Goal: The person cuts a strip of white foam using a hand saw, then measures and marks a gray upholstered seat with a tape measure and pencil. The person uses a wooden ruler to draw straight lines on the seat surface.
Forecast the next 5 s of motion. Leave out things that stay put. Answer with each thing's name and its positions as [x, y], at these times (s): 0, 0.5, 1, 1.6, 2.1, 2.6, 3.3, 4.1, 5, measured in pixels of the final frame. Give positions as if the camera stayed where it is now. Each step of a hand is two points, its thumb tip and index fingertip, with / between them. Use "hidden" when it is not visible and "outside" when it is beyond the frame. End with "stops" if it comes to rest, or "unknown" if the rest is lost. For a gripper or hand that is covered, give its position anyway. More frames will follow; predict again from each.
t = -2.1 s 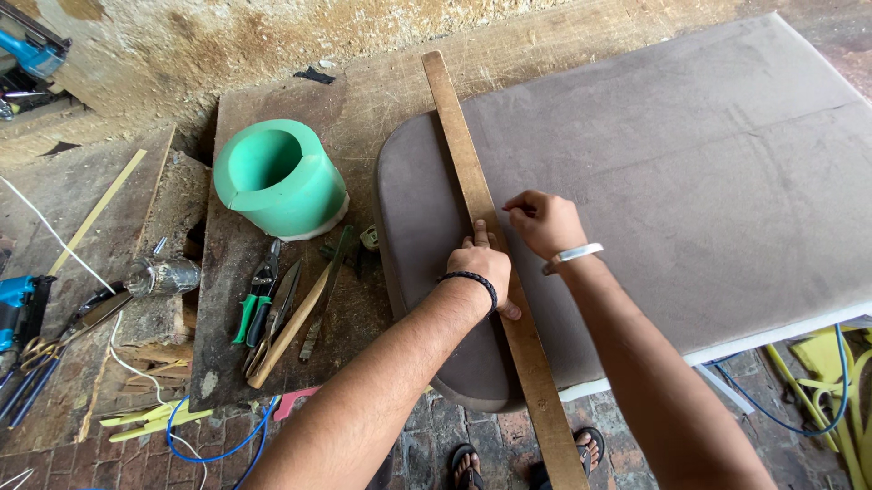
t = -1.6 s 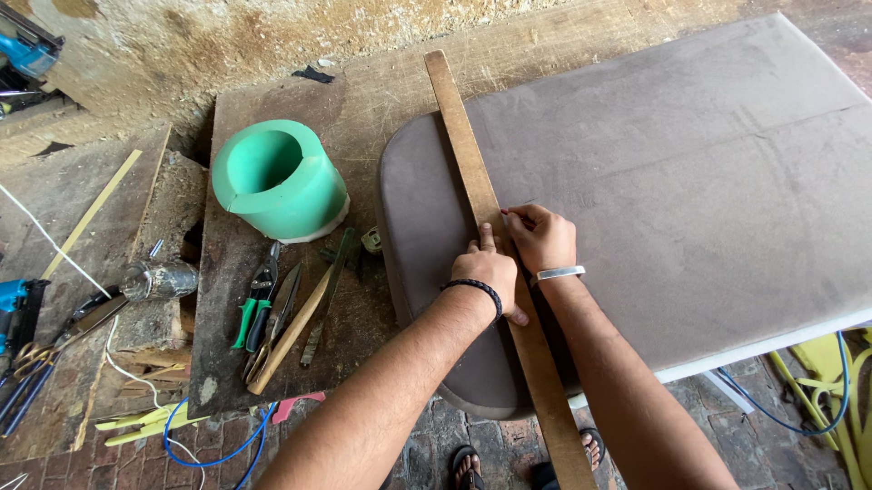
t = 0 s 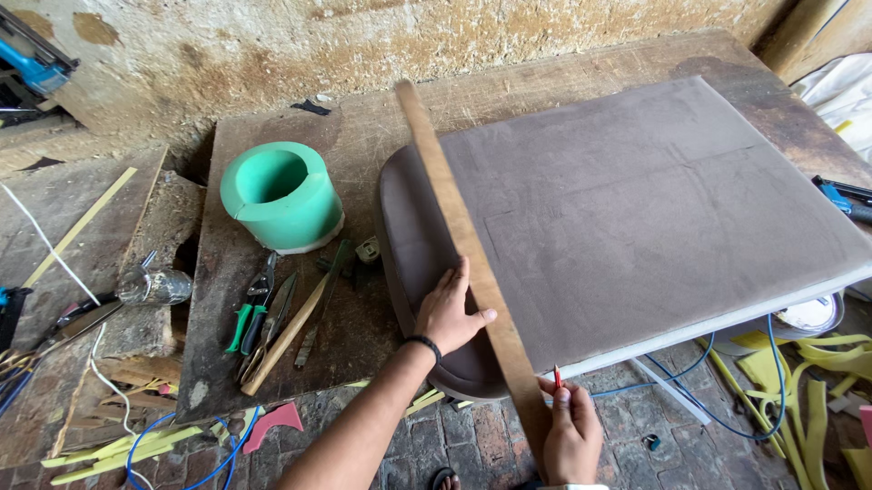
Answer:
long wooden ruler: [499, 324] [455, 274] [647, 264] [666, 214] [611, 192] [602, 182] [622, 178] [642, 162] [632, 164]
red pencil: [557, 380] [514, 297] [721, 316] [737, 220] [660, 163] [735, 161] [759, 148] [709, 154] [706, 151]
left hand: [496, 312]/[461, 248] [478, 284]/[456, 259] [668, 289]/[671, 289] [652, 198]/[653, 213] [609, 193]/[618, 213] [558, 203]/[545, 179] [553, 205]/[548, 182] [493, 215]/[484, 189] [457, 224]/[445, 200]
right hand: [561, 385]/[545, 383] [522, 307]/[503, 311] [730, 328]/[718, 327] [753, 225]/[744, 229] [673, 159]/[664, 162] [736, 163]/[732, 164] [760, 154]/[757, 155] [716, 157]/[715, 158] [714, 159]/[712, 159]

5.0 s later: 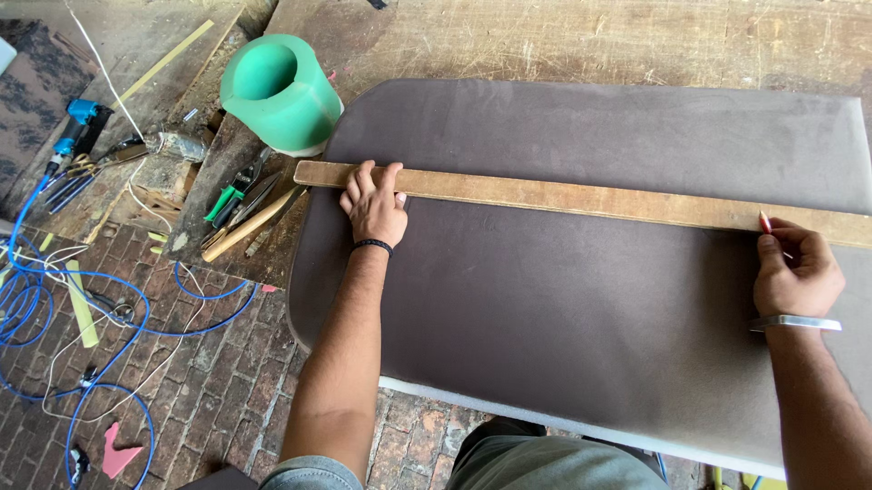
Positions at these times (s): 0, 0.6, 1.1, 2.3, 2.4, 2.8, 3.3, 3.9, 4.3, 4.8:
long wooden ruler: [634, 206] [641, 211] [647, 210] [646, 227] [650, 227] [658, 232] [635, 227] [654, 224] [644, 228] [650, 224]
red pencil: [767, 226] [735, 233] [692, 231] hidden hidden [626, 246] [548, 234] [459, 221] [647, 250] [813, 270]
left hand: [402, 196]/[397, 166] [384, 201]/[374, 163] [413, 193]/[398, 170] [483, 199]/[480, 199] [478, 194]/[475, 199] [456, 195]/[455, 199] [454, 187]/[455, 199] [479, 183]/[483, 179] [474, 178]/[474, 189] [475, 214]/[486, 192]
right hand: [770, 242]/[769, 240] [737, 241]/[741, 235] [684, 244]/[688, 239] [706, 251]/[703, 263] [594, 248]/[597, 257] [648, 240]/[642, 237] outside [467, 216]/[459, 216] [680, 252]/[676, 247] [857, 289]/[843, 279]

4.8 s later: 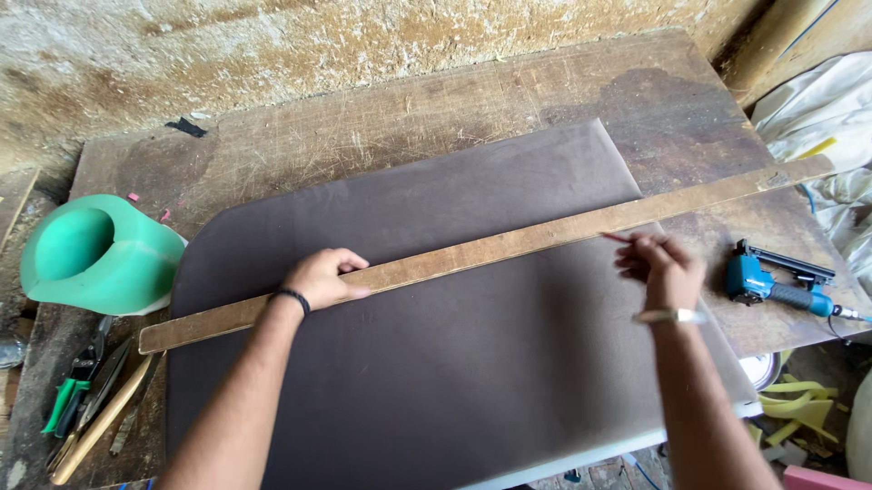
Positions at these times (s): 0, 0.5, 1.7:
long wooden ruler: [497, 248] [507, 246] [464, 145]
red pencil: [619, 238] [548, 296] [559, 303]
left hand: [358, 290]/[362, 266] [414, 287]/[391, 257] [463, 273]/[459, 253]
right hand: [648, 242]/[638, 238] [572, 298]/[564, 293] [577, 309]/[578, 304]

